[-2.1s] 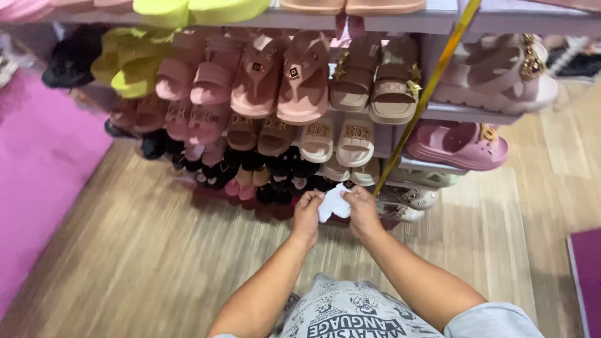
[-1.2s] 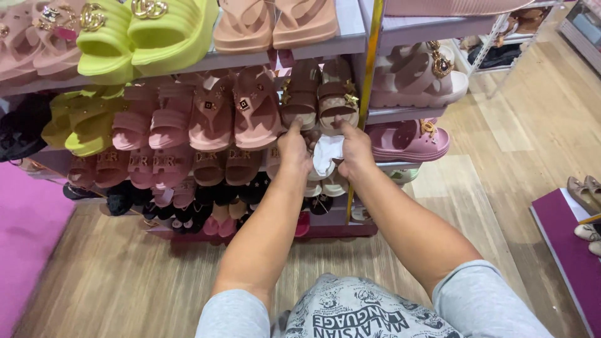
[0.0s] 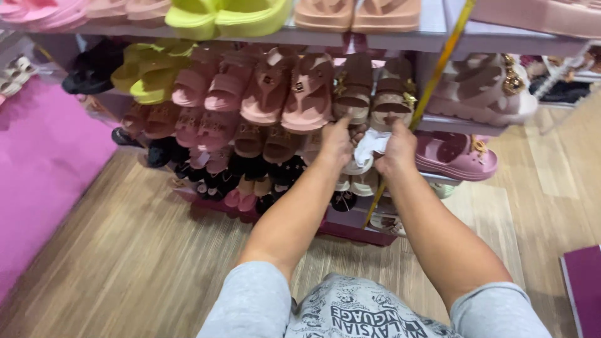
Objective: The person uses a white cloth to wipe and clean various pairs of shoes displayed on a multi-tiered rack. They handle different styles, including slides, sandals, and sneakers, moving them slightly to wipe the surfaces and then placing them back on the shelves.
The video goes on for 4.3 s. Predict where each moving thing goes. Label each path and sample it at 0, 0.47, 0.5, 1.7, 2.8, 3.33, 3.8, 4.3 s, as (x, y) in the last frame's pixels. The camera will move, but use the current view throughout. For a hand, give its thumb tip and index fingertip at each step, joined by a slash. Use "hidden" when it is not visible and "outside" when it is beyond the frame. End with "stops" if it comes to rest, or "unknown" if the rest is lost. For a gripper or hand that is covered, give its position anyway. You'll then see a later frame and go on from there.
white cloth: (370, 147) (373, 145) (373, 145) hidden (372, 45) hidden hidden hidden
lime slide with gold buckle: (193, 14) (193, 14) (193, 14) (193, 14) (193, 14) outside outside outside
lime slide with gold buckle: (252, 13) (252, 13) (252, 13) (252, 13) (252, 13) outside outside outside
peach flip-flop: (324, 13) (324, 13) (324, 13) outside outside stops
peach flip-flop: (387, 13) (387, 13) (387, 13) outside outside outside stops
left hand: (355, 113)/(355, 121) (358, 113)/(357, 122) (358, 112)/(357, 122) (305, 50)/(302, 4) (317, 33)/outside (201, 33)/(192, 9) (190, 33)/(188, 8) (205, 25)/(207, 7)
right hand: (381, 115)/(381, 118) (392, 111)/(385, 117) (392, 112)/(384, 118) (352, 43)/outside (354, 39)/outside (219, 36)/(212, 3) (245, 27)/(226, 4) (262, 24)/(248, 6)

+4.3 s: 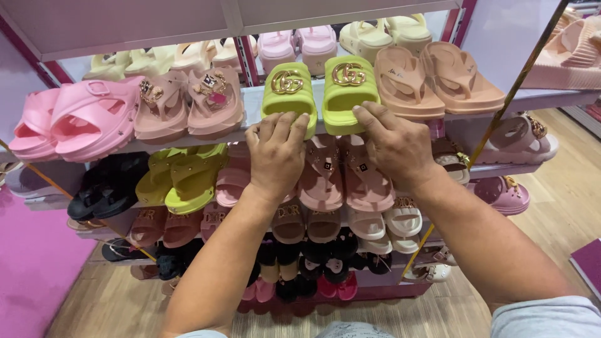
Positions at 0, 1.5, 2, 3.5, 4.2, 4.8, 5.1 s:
lime slide with gold buckle: (288, 96) (291, 94) (290, 97) (258, 110) stops
lime slide with gold buckle: (350, 92) (344, 89) (332, 104) stops
dusty pink flip-flop with charms: (161, 105) (161, 105) (161, 105) (174, 103) (163, 105) (154, 117) (154, 117)
dusty pink flip-flop with charms: (215, 100) (215, 100) (215, 100) (214, 102) (210, 103) (201, 116) (201, 116)
left hand: (300, 133)/(306, 117) (299, 133)/(305, 116) (297, 144)/(297, 121) (163, 138)/(166, 125) (155, 139)/(156, 122) (37, 172)/(17, 151) (15, 157)/(18, 141)
right hand: (368, 124)/(356, 112) (373, 125)/(351, 108) (341, 149)/(346, 126) (229, 140)/(208, 119) (229, 137)/(210, 117) (83, 176)/(67, 155) (87, 157)/(61, 141)

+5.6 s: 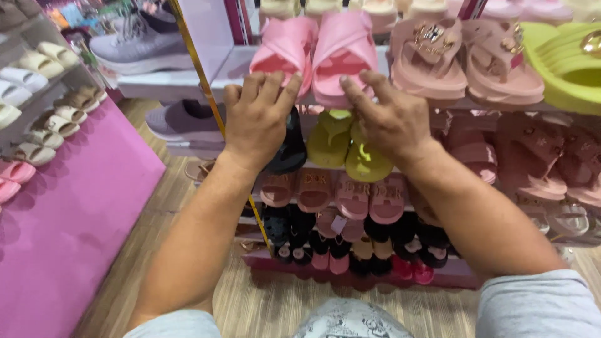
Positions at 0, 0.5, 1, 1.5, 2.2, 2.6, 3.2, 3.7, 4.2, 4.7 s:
white cloth: (379, 136) (368, 150) hidden hidden hidden hidden hidden hidden hidden hidden
bright pink cross-strap slide: (284, 53) (279, 65) stops
bright pink cross-strap slide: (345, 56) (342, 70) stops
yellow thong sandal: (368, 158) (368, 158) (368, 158) (368, 158) (368, 142) stops
left hand: (287, 94)/(297, 75) (276, 147)/(267, 130) (276, 170)/(280, 160) (278, 170)/(280, 160) (321, 154)/(324, 143) (314, 162)/(320, 147) (312, 156)/(322, 145) (310, 160)/(318, 150) (306, 162)/(314, 148) (311, 165)/(318, 157)
right hand: (356, 101)/(342, 79) (350, 158)/(346, 143) (294, 180)/(286, 163) (294, 176)/(285, 164) (380, 182)/(381, 167) (385, 179)/(380, 166) (387, 184)/(383, 167) (390, 184)/(388, 165) stops

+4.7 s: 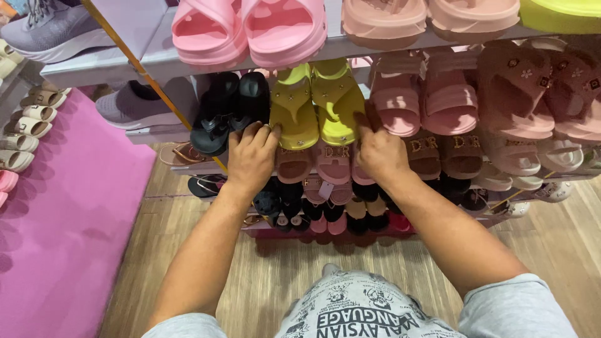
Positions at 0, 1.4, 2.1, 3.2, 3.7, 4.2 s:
white cloth: hidden (389, 136) hidden (459, 139) (472, 187) (513, 203)
left hand: (272, 137)/(278, 128) (358, 148)/(365, 132) (393, 139)/(408, 126) (408, 139)/(417, 122) (449, 200)/(454, 190) (489, 209)/(486, 205)
right hand: (362, 142)/(362, 128) (388, 144)/(395, 129) (452, 135)/(446, 132) (463, 151)/(461, 136) (473, 189)/(471, 183) (512, 198)/(508, 192)

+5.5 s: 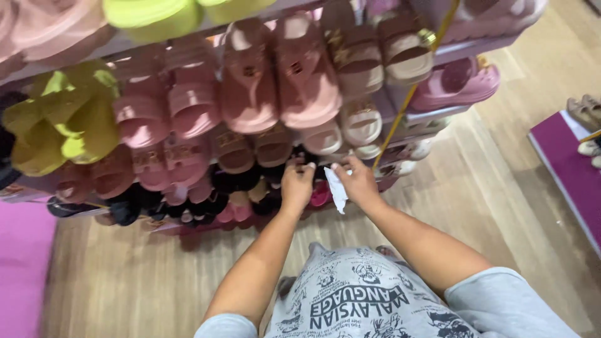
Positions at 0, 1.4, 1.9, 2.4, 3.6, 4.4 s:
white cloth: (336, 189) (369, 158) (352, 184) (286, 190) (285, 182) (259, 207)
cream Dior slide: (321, 137) (330, 127) stops
brown Dior slide: (233, 150) (233, 150) (233, 150) (235, 149) (250, 143) (244, 144)
brown Dior slide: (273, 146) (273, 146) (273, 146) (274, 145) (290, 140) (280, 139)
left hand: (312, 163)/(308, 165) (331, 132)/(313, 133) (309, 158)/(299, 161) (236, 170)/(235, 175) (247, 167)/(247, 170) (218, 186)/(218, 188)
right hand: (336, 167)/(340, 163) (375, 130)/(377, 134) (358, 163)/(355, 164) (278, 160)/(281, 169) (284, 154)/(287, 161) (253, 175)/(260, 186)

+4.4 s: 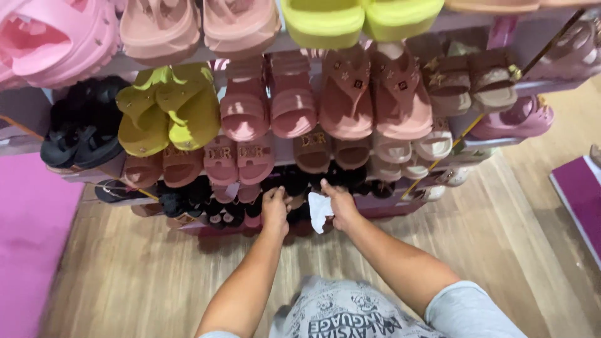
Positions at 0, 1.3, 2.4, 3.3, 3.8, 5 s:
white cloth: (319, 211) (252, 198) (265, 196) (249, 211) (199, 220) (182, 213)
pink Dior slide: (221, 161) (223, 163) (235, 160) stops
pink Dior slide: (254, 160) (255, 160) (269, 158) stops
left hand: (283, 186)/(278, 189) (223, 181)/(222, 181) (237, 176)/(235, 174) (209, 179)/(211, 186) (154, 181)/(165, 187) (149, 195)/(146, 191)
right hand: (318, 180)/(321, 191) (250, 175)/(252, 180) (259, 177)/(267, 179) (259, 181)/(259, 193) (197, 188)/(203, 195) (186, 195)/(188, 194)

